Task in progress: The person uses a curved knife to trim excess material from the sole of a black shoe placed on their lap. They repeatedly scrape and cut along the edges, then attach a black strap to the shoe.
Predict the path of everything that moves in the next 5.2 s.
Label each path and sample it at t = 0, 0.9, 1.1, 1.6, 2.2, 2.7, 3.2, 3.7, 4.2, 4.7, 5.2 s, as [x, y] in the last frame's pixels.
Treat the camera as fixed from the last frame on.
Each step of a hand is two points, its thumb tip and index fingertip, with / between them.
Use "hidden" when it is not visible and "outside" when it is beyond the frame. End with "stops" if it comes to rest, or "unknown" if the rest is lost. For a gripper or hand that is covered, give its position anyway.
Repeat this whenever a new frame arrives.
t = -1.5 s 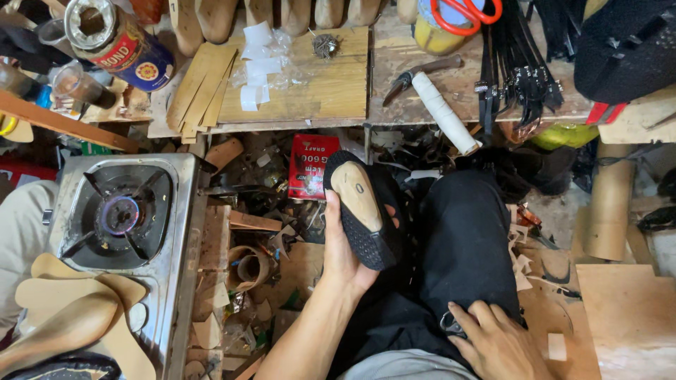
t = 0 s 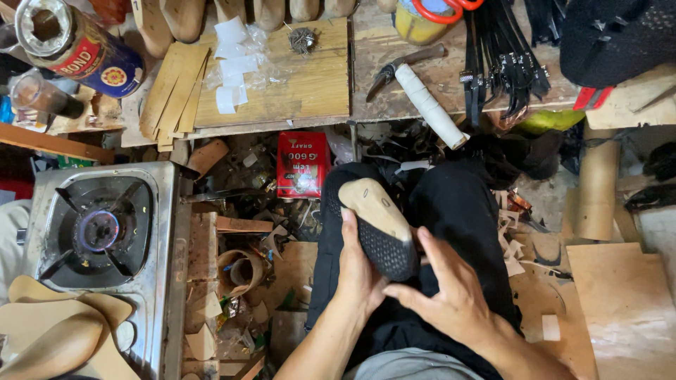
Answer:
black mesh shoe on a wooden last: [375, 227] [393, 175] [412, 216] [425, 225] [453, 244] [474, 257] [473, 233] stops
thin black strap with metal buckle: hidden hidden hidden hidden hidden [495, 56] [529, 14] outside outside outside outside
left hand: [344, 213]/[390, 210] [394, 230]/[369, 172] [380, 237]/[395, 185] [417, 243]/[404, 204] [448, 291]/[429, 226] [493, 318]/[463, 239] [505, 63]/[530, 10] [537, 33]/outside [522, 39]/outside outside outside
right hand: [389, 290]/[422, 225] [490, 225]/[496, 196] [515, 178]/[521, 157] [517, 131]/[522, 113] [454, 59]/[483, 55] [485, 29]/[480, 33] outside outside outside [590, 46]/[577, 20] outside

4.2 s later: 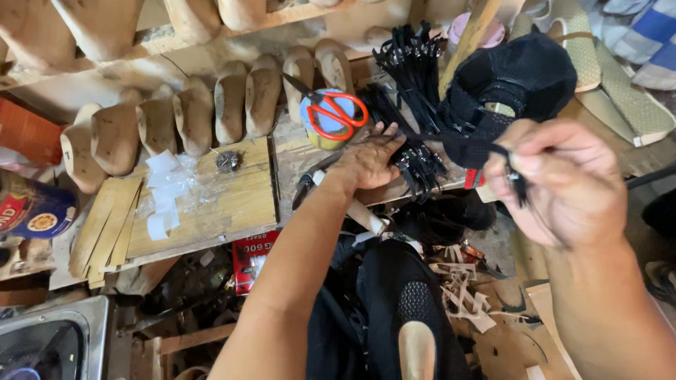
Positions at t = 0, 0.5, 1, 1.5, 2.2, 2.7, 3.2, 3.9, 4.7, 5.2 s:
thin black strap with metal buckle: [481, 146] [391, 148] [371, 132] [327, 143] [207, 242] [452, 315] outside outside outside outside
thin black strap with metal buckle: hidden [401, 158] [378, 142] [437, 126] hidden hidden hidden hidden hidden hidden
left hand: [404, 173]/[412, 129] [371, 145]/[335, 110] [372, 132]/[375, 114] [328, 127]/[343, 128] [217, 231]/[258, 211] [368, 376]/[375, 339] outside outside outside outside
right hand: [525, 162]/[523, 159] [444, 195]/[428, 176] [384, 166]/[376, 164] [412, 80]/[409, 84] [341, 211]/[337, 187] [436, 319]/[421, 303] outside outside outside outside

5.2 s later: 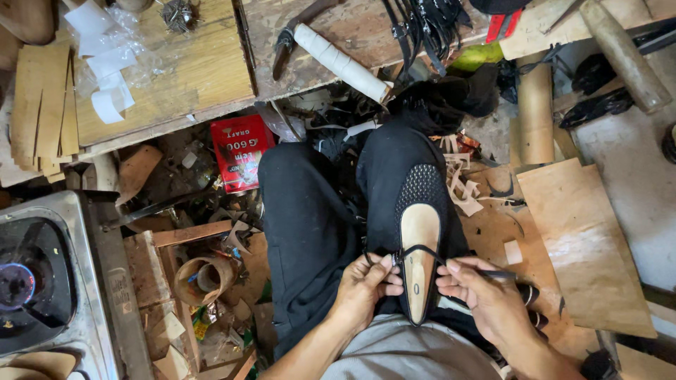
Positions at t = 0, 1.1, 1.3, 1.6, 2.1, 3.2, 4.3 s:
black mesh shoe on a wooden last: [420, 243] [422, 245] [422, 244] [423, 245] [408, 242] [427, 185] [439, 195]
thin black strap with metal buckle: [426, 248] [426, 249] [426, 243] [426, 245] [411, 251] [435, 226] [453, 233]
left hand: [388, 259]/[389, 266] [394, 261]/[394, 266] [393, 260]/[395, 265] [396, 260]/[395, 265] [385, 264]/[380, 263] [400, 237]/[381, 237] [422, 252]/[415, 250]
right hand: [458, 267]/[450, 265] [451, 267]/[446, 264] [451, 265]/[446, 263] [451, 267]/[446, 265] [439, 266]/[445, 258] [435, 232]/[448, 195] [484, 209]/[444, 195]

